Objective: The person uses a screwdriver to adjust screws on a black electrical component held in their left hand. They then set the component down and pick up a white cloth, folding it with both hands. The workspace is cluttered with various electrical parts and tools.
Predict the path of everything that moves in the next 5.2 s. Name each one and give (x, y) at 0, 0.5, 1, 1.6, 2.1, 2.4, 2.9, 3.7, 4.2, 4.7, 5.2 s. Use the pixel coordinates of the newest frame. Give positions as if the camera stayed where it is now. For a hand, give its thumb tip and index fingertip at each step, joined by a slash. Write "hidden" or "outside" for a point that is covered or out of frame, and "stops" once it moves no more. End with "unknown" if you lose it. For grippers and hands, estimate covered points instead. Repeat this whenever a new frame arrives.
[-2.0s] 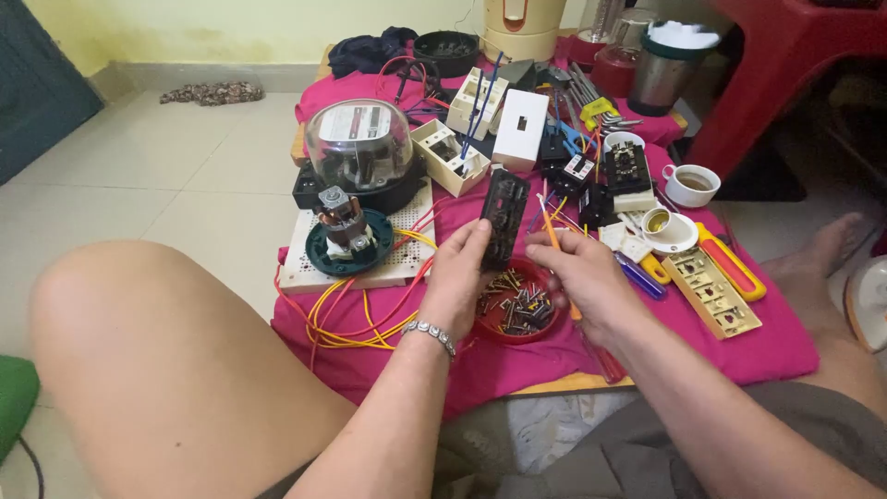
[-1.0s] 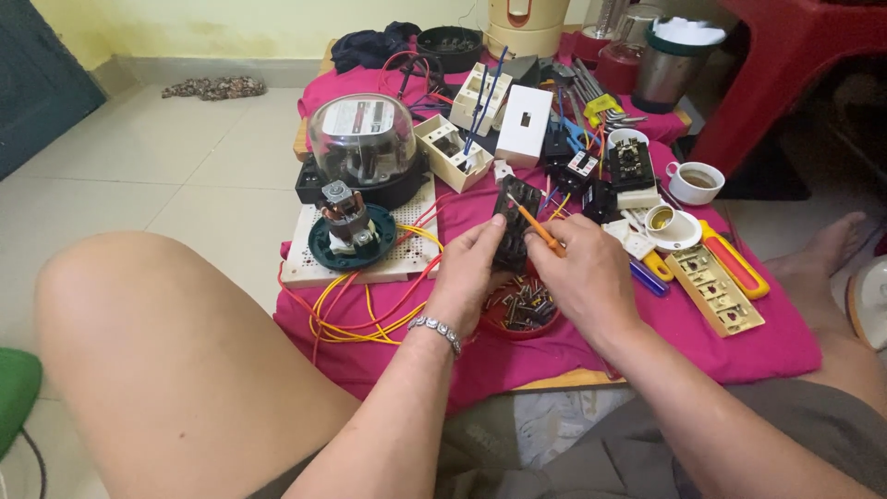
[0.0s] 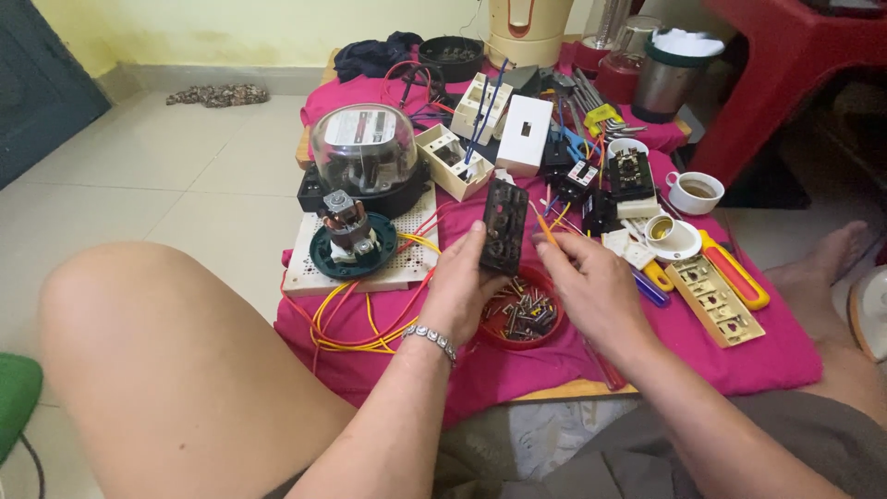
black electrical socket plate: (503, 227) (513, 235) (519, 242) (524, 244) (524, 247) (523, 245) (525, 247) (525, 252) (524, 246) stops
orange screwdriver: (553, 243) (554, 256) (559, 258) (562, 262) (562, 268) (562, 266) (562, 269) (552, 282) (553, 282) (574, 269) (570, 271)
left hand: (478, 221)/(492, 227) (489, 224)/(503, 235) (496, 229)/(509, 246) (497, 230)/(511, 249) (500, 232)/(513, 249) (496, 232)/(511, 249) (501, 233)/(513, 248) (501, 234)/(508, 254) (495, 228)/(508, 246) stops
right hand: (545, 250)/(535, 248) (535, 257)/(532, 243) (536, 261)/(536, 252) (536, 267)/(538, 255) (536, 268)/(534, 257) (535, 269)/(535, 256) (536, 267)/(533, 257) (528, 275)/(535, 265) (537, 270)/(539, 265) (544, 261)/(542, 254) (537, 263)/(534, 253)

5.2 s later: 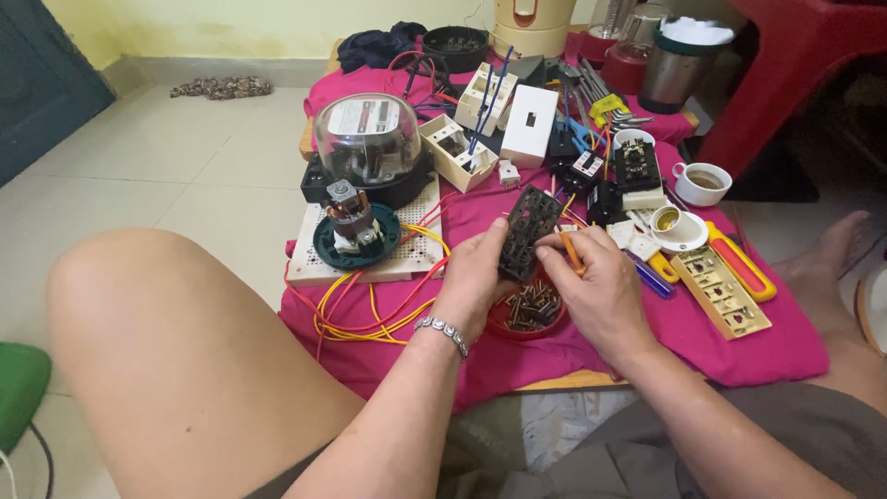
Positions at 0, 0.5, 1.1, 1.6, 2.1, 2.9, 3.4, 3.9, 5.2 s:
orange screwdriver: (577, 263) (572, 267) (577, 255) (588, 239) (598, 239) (588, 244) (589, 264) (575, 256) (581, 285)
right hand: (543, 255)/(540, 245) (533, 265)/(534, 255) (548, 250)/(547, 249) (561, 228)/(555, 231) (571, 230)/(561, 236) (560, 244)/(559, 252) (555, 237)/(552, 256) (549, 267)/(547, 238) (551, 245)/(547, 270)

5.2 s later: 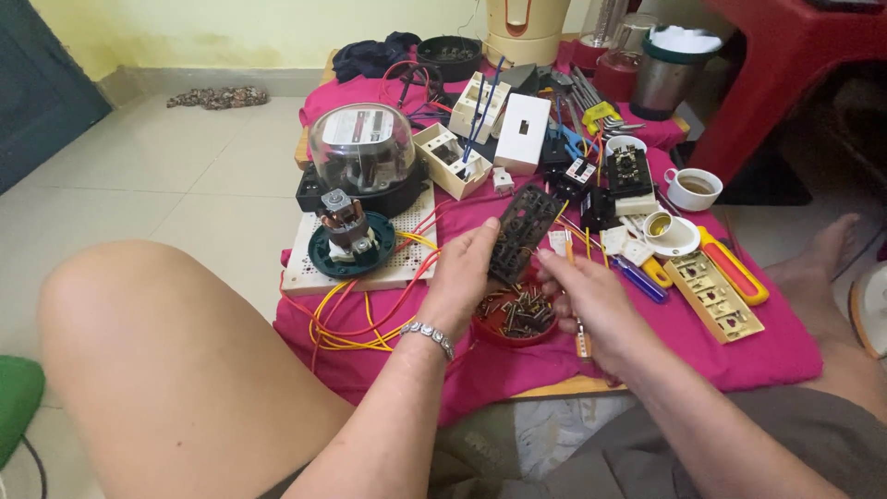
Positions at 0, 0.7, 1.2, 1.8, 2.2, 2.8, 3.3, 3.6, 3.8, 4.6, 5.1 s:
black electrical socket plate: (523, 234) (531, 243) (529, 242) (528, 241) (527, 242) (526, 238) (523, 231) (516, 226) (509, 227) (496, 224) (502, 215)
orange screwdriver: (575, 291) (575, 285) (571, 292) (573, 292) (573, 298) (569, 270) (570, 293) (583, 293) (585, 283) (583, 274) (545, 287)
left hand: (494, 224)/(510, 233) (504, 232)/(521, 244) (496, 229)/(513, 246) (496, 229)/(515, 244) (495, 232)/(513, 247) (493, 229)/(510, 243) (492, 219)/(512, 231) (488, 223)/(502, 226) (483, 222)/(498, 225) (477, 220)/(488, 223) (484, 228)/(492, 216)
right hand: (545, 252)/(541, 276) (549, 259)/(541, 273) (546, 253)/(538, 273) (540, 252)/(544, 267) (548, 248)/(542, 264) (542, 264)/(537, 271) (546, 247)/(535, 266) (544, 279)/(547, 267) (573, 298)/(572, 262) (579, 282)/(574, 260) (535, 270)/(526, 257)

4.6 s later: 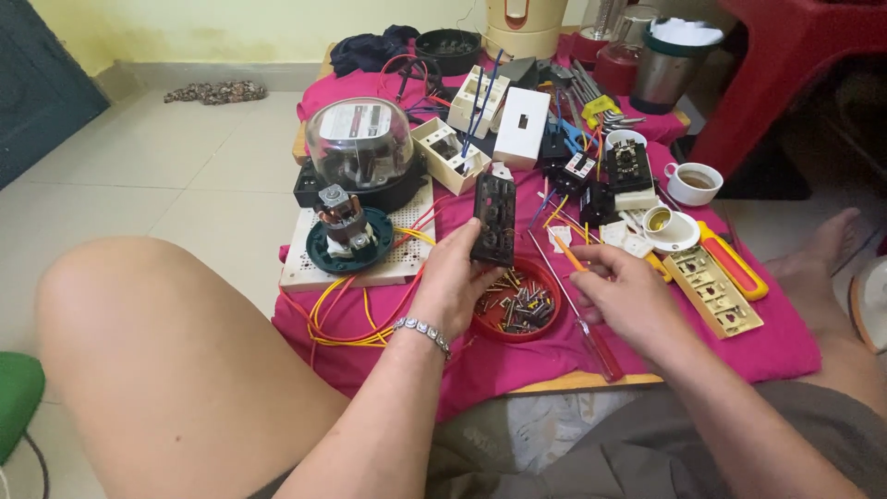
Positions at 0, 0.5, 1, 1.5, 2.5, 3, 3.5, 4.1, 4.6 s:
black electrical socket plate: (493, 220) (500, 211) (505, 208) (503, 210) (501, 210) (504, 210) (511, 215) (510, 218) (508, 211)
orange screwdriver: (581, 270) (543, 284) (542, 286) (543, 285) (545, 278) (543, 280) (533, 269) stops
left hand: (475, 216)/(485, 219) (482, 224)/(490, 213) (487, 222)/(494, 211) (487, 225)/(496, 212) (480, 226)/(492, 214) (479, 226)/(488, 216) (491, 230)/(499, 218) stops
right hand: (577, 278)/(572, 256) (533, 267)/(524, 254) (531, 261)/(522, 255) (534, 258)/(527, 253) (535, 248)/(525, 247) (531, 253)/(523, 250) (531, 272)/(524, 259) (530, 270)/(525, 253) (527, 268)/(523, 248)

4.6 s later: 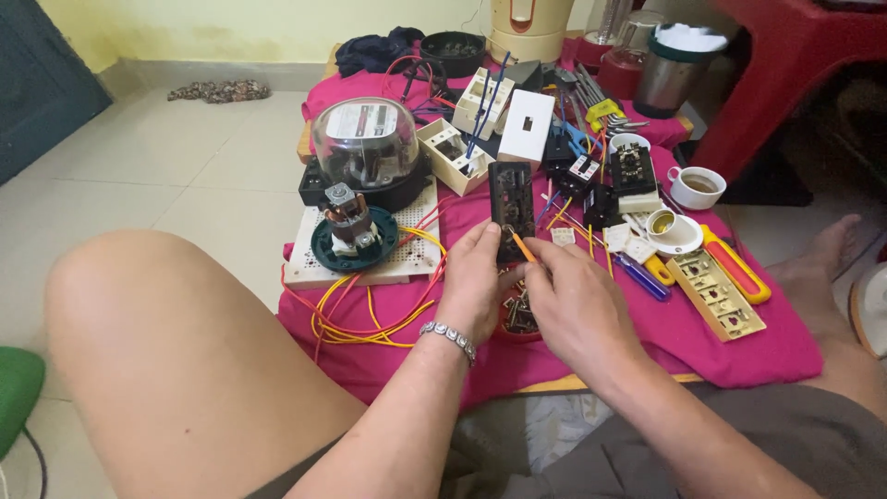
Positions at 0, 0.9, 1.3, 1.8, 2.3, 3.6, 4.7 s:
black electrical socket plate: (511, 211) (509, 210) (515, 211) (489, 206) (515, 214) (510, 220) (509, 221)
orange screwdriver: (536, 265) (536, 261) (538, 258) (546, 248) (548, 230) (539, 246) (549, 242)
left hand: (493, 226)/(501, 219) (488, 219)/(496, 215) (493, 220)/(502, 218) (469, 212)/(484, 213) (500, 222)/(511, 223) (504, 228)/(506, 229) (509, 228)/(515, 232)
right hand: (532, 268)/(527, 248) (530, 270)/(522, 243) (537, 267)/(527, 238) (543, 261)/(527, 225) (515, 237)/(527, 236) (512, 251)/(521, 260) (527, 250)/(536, 250)

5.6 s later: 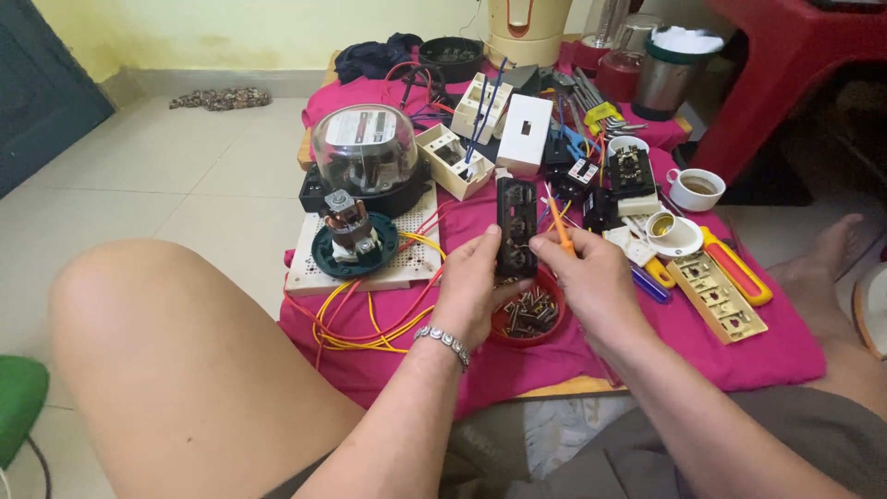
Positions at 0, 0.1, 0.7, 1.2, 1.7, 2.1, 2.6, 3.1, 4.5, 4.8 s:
black electrical socket plate: (516, 227) (517, 226) (516, 221) (521, 227) (526, 228) (530, 221) (505, 214) (525, 217) (570, 221) (567, 227)
orange screwdriver: (564, 238) (571, 235) (561, 256) (576, 268) (582, 244) (574, 236) (582, 243) (560, 250) (596, 260) (598, 269)
left hand: (495, 228)/(511, 238) (491, 227)/(508, 233) (491, 228)/(506, 232) (501, 225)/(511, 231) (507, 230)/(514, 233) (519, 230)/(523, 225) (487, 218)/(499, 221) (513, 223)/(514, 223) (445, 222)/(402, 198) (432, 211)/(406, 169)
right hand: (531, 244)/(534, 244) (541, 236)/(543, 234) (506, 257)/(553, 237) (551, 244)/(555, 256) (559, 246)/(561, 252) (554, 249)/(549, 255) (543, 245)/(550, 243) (501, 272)/(547, 240) (544, 264)/(571, 249) (540, 279)/(572, 258)

